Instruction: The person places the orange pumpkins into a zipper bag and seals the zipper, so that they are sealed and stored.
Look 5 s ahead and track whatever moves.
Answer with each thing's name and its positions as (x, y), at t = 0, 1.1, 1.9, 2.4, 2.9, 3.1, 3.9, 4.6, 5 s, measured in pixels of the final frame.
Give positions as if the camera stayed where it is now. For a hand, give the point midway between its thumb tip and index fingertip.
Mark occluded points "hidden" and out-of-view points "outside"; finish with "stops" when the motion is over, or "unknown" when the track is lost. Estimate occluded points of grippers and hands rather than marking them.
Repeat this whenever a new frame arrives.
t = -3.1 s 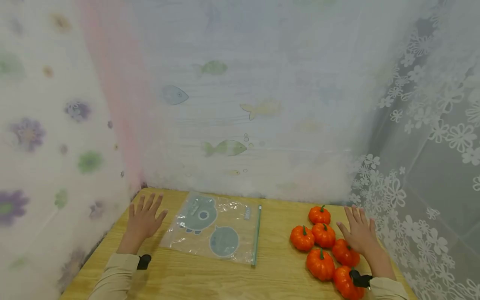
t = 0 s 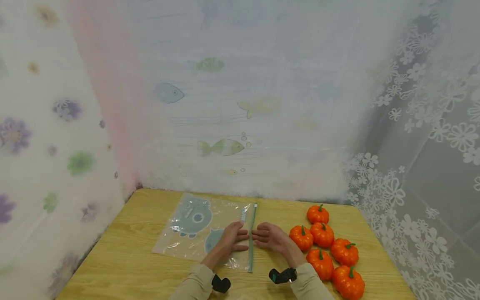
left hand: (240, 222) (246, 233) (242, 232) (243, 231) (238, 226) (235, 224) (216, 217) (227, 219) (232, 218)
right hand: (257, 225) (245, 235) (246, 234) (244, 234) (249, 233) (251, 233) (262, 232) (258, 234) (259, 234)

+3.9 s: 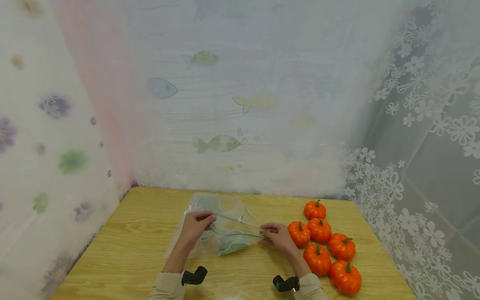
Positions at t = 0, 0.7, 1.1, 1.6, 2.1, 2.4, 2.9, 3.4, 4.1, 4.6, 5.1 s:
left hand: (213, 215) (224, 216) (229, 215) (232, 215) (232, 214) (222, 212) (221, 214) (231, 217) stops
right hand: (260, 229) (256, 232) (256, 231) (255, 229) (254, 230) (257, 231) (258, 237) (258, 236) (264, 239) (273, 237) (296, 237)

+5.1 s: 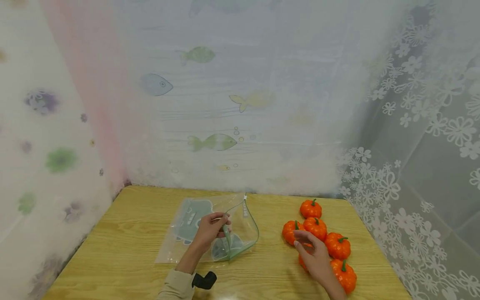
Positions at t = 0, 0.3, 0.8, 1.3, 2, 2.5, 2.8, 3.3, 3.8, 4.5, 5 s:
small orange pumpkin: (343, 277) (343, 277) (343, 277) (343, 277) (342, 276) (340, 274) (341, 269) (341, 259) (323, 255) (296, 260) (281, 259)
right hand: (291, 235) (309, 241) (326, 252) (331, 266) (340, 271) (341, 269) (343, 266) (344, 256) (326, 253) (298, 260) (283, 257)

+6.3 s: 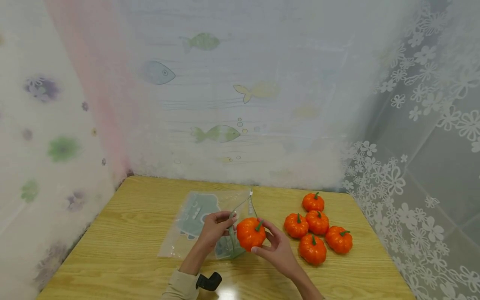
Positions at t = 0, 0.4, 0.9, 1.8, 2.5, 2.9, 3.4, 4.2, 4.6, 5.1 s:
clear zipper bag with green print: (210, 223) (211, 228) (209, 231) (207, 232) stops
small orange pumpkin: (251, 234) (252, 229) (251, 229) (244, 232) (241, 232) (238, 232) stops
right hand: (252, 232) (251, 227) (250, 227) (246, 229) (242, 230) (240, 230) (237, 230) (248, 226) (263, 228) (285, 230)

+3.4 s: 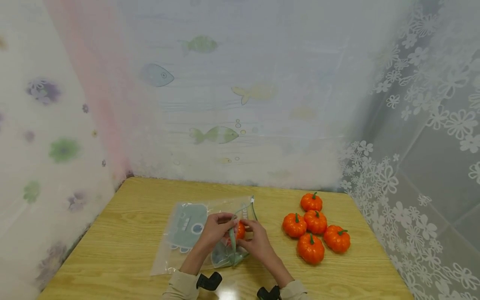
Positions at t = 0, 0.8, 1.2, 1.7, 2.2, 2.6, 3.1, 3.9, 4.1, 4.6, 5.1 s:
small orange pumpkin: (311, 248) (311, 248) (311, 248) (311, 248) (311, 248) (309, 247) (309, 246) (304, 245) (302, 245) (300, 244) (291, 245)
right hand: (235, 230) (247, 226) (261, 227) (283, 229) (309, 236) (309, 240) (307, 242) (304, 243) (303, 242) (301, 240) (292, 243)

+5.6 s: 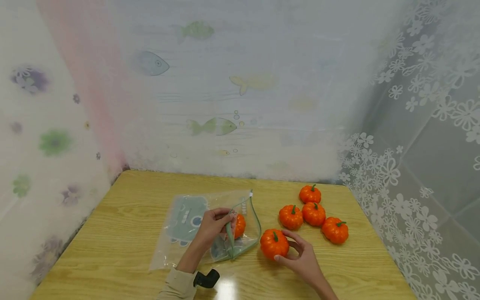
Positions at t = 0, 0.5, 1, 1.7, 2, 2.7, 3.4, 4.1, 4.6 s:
small orange pumpkin: (274, 244) (262, 241) (256, 237) (253, 232) (250, 230) (243, 227) (234, 227) (230, 227) (230, 227)
right hand: (276, 242) (264, 239) (257, 234) (251, 231) (247, 228) (241, 224) (231, 226) (228, 224) (240, 221)

